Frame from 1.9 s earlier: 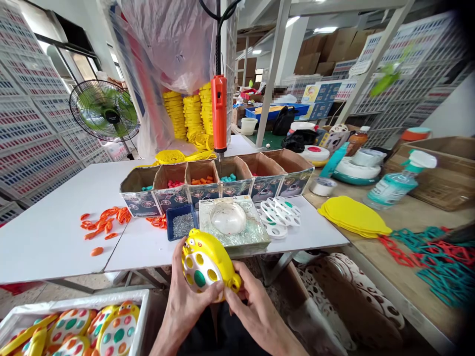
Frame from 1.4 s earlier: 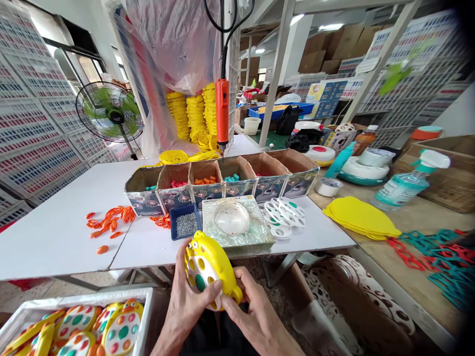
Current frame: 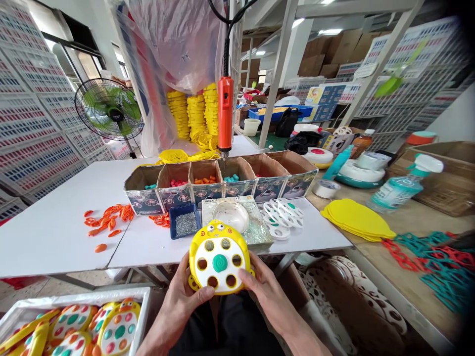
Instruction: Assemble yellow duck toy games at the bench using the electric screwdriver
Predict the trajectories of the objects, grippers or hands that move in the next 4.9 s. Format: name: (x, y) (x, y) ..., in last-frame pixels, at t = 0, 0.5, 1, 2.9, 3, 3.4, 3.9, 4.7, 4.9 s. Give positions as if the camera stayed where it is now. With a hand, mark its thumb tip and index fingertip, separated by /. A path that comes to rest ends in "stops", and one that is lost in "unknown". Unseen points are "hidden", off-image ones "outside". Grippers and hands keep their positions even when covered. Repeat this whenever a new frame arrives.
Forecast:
yellow duck toy: (219, 259) (223, 258) (223, 259) (177, 292) (169, 293) (143, 294) (142, 300) (150, 303) (159, 305)
orange duck crest piece: hidden hidden hidden hidden hidden hidden hidden (143, 229) (154, 241)
left hand: (213, 283)/(201, 246) (209, 275)/(203, 246) (213, 277)/(200, 247) (166, 280)/(167, 260) (158, 280)/(158, 261) (130, 282)/(135, 267) (126, 292)/(129, 277) (134, 293)/(137, 276) (146, 293)/(147, 273)
right hand: (240, 269)/(233, 252) (241, 269)/(233, 254) (240, 278)/(233, 258) (210, 271)/(209, 258) (200, 254)/(199, 250) (148, 227)/(150, 228) (143, 232)/(148, 227) (140, 224)/(138, 226) (149, 237)/(149, 236)

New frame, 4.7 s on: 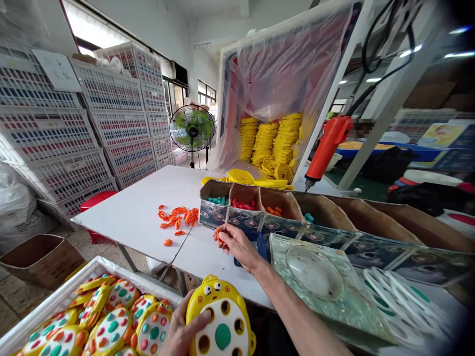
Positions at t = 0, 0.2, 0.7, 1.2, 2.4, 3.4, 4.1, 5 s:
yellow duck toy: (220, 324) (235, 335) outside outside outside outside outside outside
orange duck crest piece: (220, 238) (238, 259) (271, 299) (281, 309) (289, 330) (306, 351) outside (290, 326)
left hand: (213, 307)/(202, 283) (229, 315)/(217, 287) (269, 335)/(256, 306) outside/(271, 318) outside/(281, 343) outside outside outside/(277, 343)
right hand: (219, 233)/(214, 234) (236, 253)/(230, 250) (279, 306)/(274, 307) (284, 311)/(277, 300) (295, 339)/(283, 329) outside outside (297, 324)/(280, 323)

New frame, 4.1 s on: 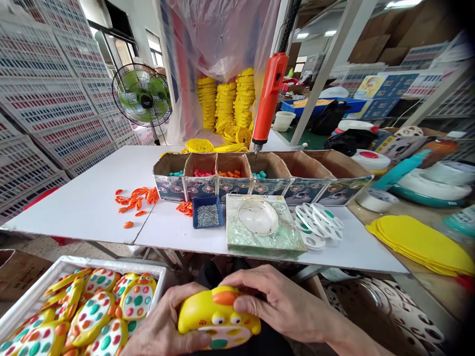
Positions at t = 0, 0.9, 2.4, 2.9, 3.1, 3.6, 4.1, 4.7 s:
yellow duck toy: (219, 320) (220, 323) hidden hidden hidden (163, 299) (180, 306) (188, 315)
orange duck crest piece: (225, 297) (221, 267) hidden hidden hidden (158, 262) (171, 258) (185, 262)
orange duck beak piece: hidden hidden (147, 202) (151, 208) (147, 210) (157, 223) (171, 267) (189, 279)
left hand: (212, 342)/(216, 312) (212, 307)/(212, 282) unknown
right hand: (229, 305)/(214, 293) (224, 264)/(215, 267) (147, 208)/(146, 199) (150, 209)/(148, 208) (145, 211)/(145, 209) (154, 223)/(155, 224) (175, 272)/(168, 265) (185, 283)/(180, 262)

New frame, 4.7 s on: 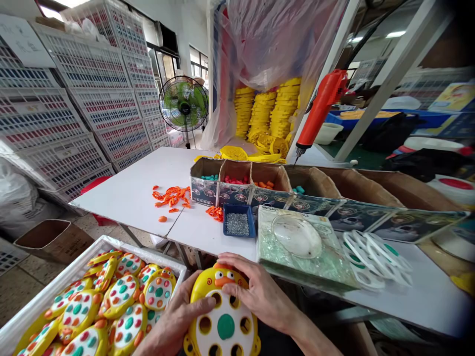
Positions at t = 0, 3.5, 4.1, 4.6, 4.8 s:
yellow duck toy: (224, 318) hidden (241, 324) (247, 332) (238, 327)
orange duck crest piece: (221, 264) hidden (245, 301) (248, 300) (233, 283)
orange duck beak piece: (225, 282) hidden (243, 324) (248, 322) (235, 301)

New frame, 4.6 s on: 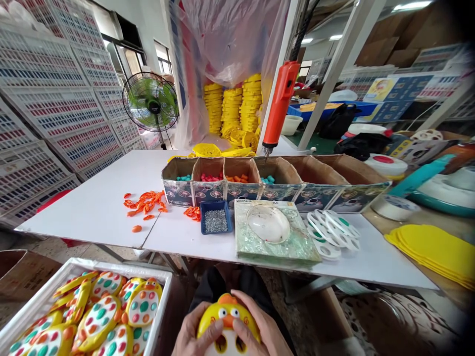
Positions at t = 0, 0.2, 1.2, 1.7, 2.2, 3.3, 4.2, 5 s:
yellow duck toy: (228, 331) (218, 330) (215, 305) (215, 303) (213, 294) (152, 301) hidden (158, 304)
orange duck crest piece: (227, 299) (212, 285) (207, 261) (207, 259) (207, 253) (182, 274) hidden (186, 292)
orange duck beak piece: (228, 321) (215, 303) (209, 273) (209, 272) (209, 263) (173, 281) hidden (180, 296)
slim orange plastic piece: (148, 218) (148, 218) (148, 218) (148, 218) (148, 218) (148, 218) (150, 223) (161, 223)
left hand: (219, 315)/(221, 317) (211, 301)/(210, 302) (207, 305)/(204, 287) (206, 312)/(200, 278) (192, 305)/(193, 271) (124, 293)/(120, 288) unknown
right hand: (236, 321)/(231, 292) (242, 316)/(234, 288) (239, 300)/(233, 284) (240, 300)/(234, 282) (239, 293)/(234, 277) (177, 258)/(177, 256) (146, 222)/(147, 223) (160, 223)/(157, 222)

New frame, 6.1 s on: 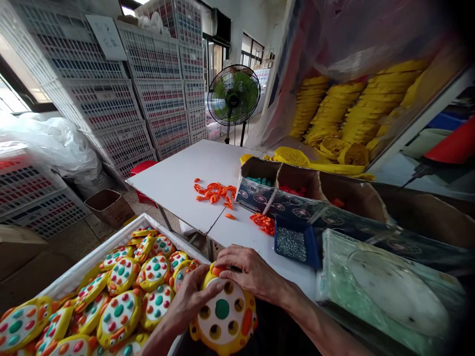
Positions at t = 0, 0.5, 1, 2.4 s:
yellow duck toy: (224, 311) (234, 327) (237, 330) (192, 247)
orange duck crest piece: (255, 320) hidden hidden (196, 215)
orange duck beak piece: (247, 321) (261, 347) hidden (193, 223)
orange oval foot piece: (218, 270) (227, 283) (236, 296) hidden
left hand: (223, 283)/(222, 273) (234, 299)/(234, 291) (239, 315)/(233, 300) (169, 244)/(174, 235)
right hand: (218, 274)/(209, 271) (230, 285)/(222, 285) (236, 305)/(237, 297) (203, 235)/(200, 226)

